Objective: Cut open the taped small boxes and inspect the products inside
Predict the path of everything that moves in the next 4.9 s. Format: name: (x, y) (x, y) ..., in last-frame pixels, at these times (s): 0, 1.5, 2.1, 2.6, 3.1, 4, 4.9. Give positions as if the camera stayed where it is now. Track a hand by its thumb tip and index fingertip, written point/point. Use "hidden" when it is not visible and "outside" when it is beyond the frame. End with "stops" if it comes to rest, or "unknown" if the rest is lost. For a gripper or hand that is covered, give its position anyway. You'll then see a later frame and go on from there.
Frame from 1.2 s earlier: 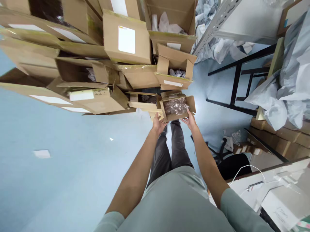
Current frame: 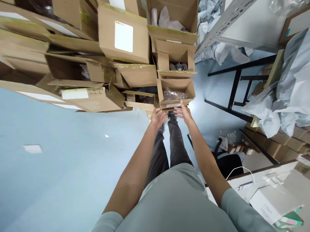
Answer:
open cardboard box with bubble wrap: (175, 93) (178, 113) (176, 101) (189, 106) (198, 120) (177, 86) (179, 99)
small open box with crumpled paper: (169, 98) (169, 98) (169, 98) (169, 98) (172, 101) (168, 104) (162, 102)
left hand: (154, 108)/(159, 109) (152, 122)/(156, 121) (149, 136)/(152, 134) (161, 125)/(161, 123) (167, 115)/(166, 111) (164, 107)/(164, 105) (167, 117)/(163, 108)
right hand: (180, 99)/(178, 104) (179, 119)/(179, 123) (179, 113)/(179, 113) (192, 122)/(190, 121) (197, 133)/(197, 133) (177, 101)/(177, 105) (180, 107)/(180, 113)

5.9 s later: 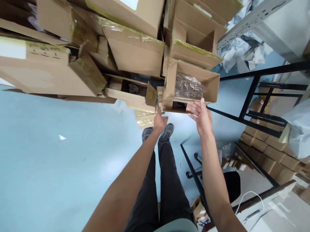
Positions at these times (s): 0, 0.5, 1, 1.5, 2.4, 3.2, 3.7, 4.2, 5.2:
open cardboard box with bubble wrap: (191, 86) (193, 100) stops
small open box with crumpled paper: (172, 104) (162, 100) (161, 101) (161, 101) (161, 101) (161, 101) (161, 101) (161, 101) hidden
opened cardboard box with white label and yellow tape: (146, 118) (146, 118) (146, 118) (146, 118) (146, 123) (146, 120) (143, 131) (124, 135) (100, 39)
left hand: (166, 117)/(161, 106) (167, 119)/(160, 109) (164, 123)/(158, 115) (144, 144)/(143, 141) (140, 125)/(141, 123) (140, 113)/(138, 111) (140, 129)/(142, 130) (122, 132)/(125, 129) unknown
right hand: (202, 96)/(193, 101) (188, 112)/(183, 118) (184, 119)/(180, 123) (170, 139)/(167, 141) (161, 122)/(160, 121) (157, 112)/(158, 110) (157, 124)/(156, 125) (155, 127)/(152, 125) (135, 51)/(140, 46)

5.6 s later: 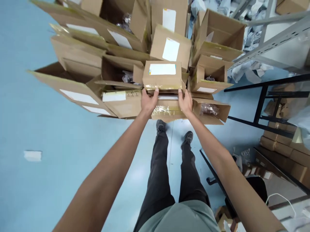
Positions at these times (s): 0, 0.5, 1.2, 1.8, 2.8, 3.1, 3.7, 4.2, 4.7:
opened cardboard box with white label and yellow tape: (163, 84) (166, 75) (157, 69) stops
left hand: (159, 88)/(151, 88) (163, 98)/(156, 84) (181, 170)/(181, 163) outside outside outside outside outside outside
right hand: (180, 87)/(181, 90) (181, 82)/(188, 85) (212, 186)/(207, 177) outside outside outside outside outside outside

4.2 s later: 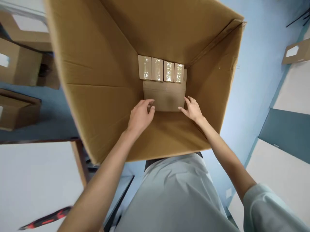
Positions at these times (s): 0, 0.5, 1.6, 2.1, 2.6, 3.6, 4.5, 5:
small taped cardboard box: (169, 72) (169, 72) hidden (161, 105) (130, 160) outside outside hidden
small taped cardboard box: (179, 73) (179, 73) (178, 81) (180, 104) (200, 107) outside outside outside
left hand: (153, 108)/(155, 102) (167, 93)/(165, 86) unknown
right hand: (178, 107)/(183, 97) (171, 85)/(178, 80) (173, 90)/(180, 85) (177, 109)/(182, 102) (201, 148)/(212, 125) outside (97, 227)/(92, 207) (163, 171)/(170, 152)

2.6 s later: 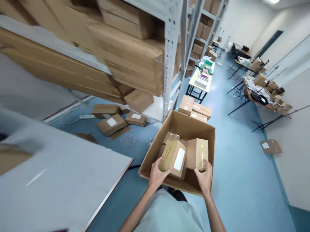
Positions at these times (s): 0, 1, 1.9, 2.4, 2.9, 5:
small taped cardboard box: (175, 138) (175, 138) (175, 138) (175, 138) (175, 138) (176, 147)
small taped cardboard box: (173, 157) outside outside stops
small taped cardboard box: (198, 154) outside outside stops
right hand: (196, 170)/(202, 160) outside outside/(108, 223) (169, 202)/(177, 186) (190, 165)/(193, 156) (175, 150)/(177, 153)

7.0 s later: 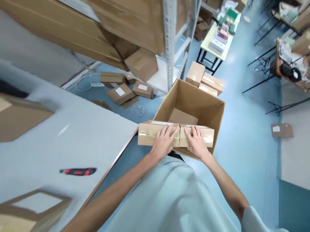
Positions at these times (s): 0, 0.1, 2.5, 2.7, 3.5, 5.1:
small taped cardboard box: (158, 135) (135, 155) outside outside outside outside
small taped cardboard box: (197, 137) (186, 145) outside outside outside outside
small taped cardboard box: (31, 211) (31, 211) (31, 211) (31, 211) outside outside
wider taped cardboard box: (22, 117) (22, 117) (22, 117) (22, 117) (22, 117) outside
left hand: (168, 145)/(178, 128) (155, 161)/(163, 139) outside outside outside outside
right hand: (190, 145)/(183, 129) (180, 153)/(169, 137) outside outside outside outside

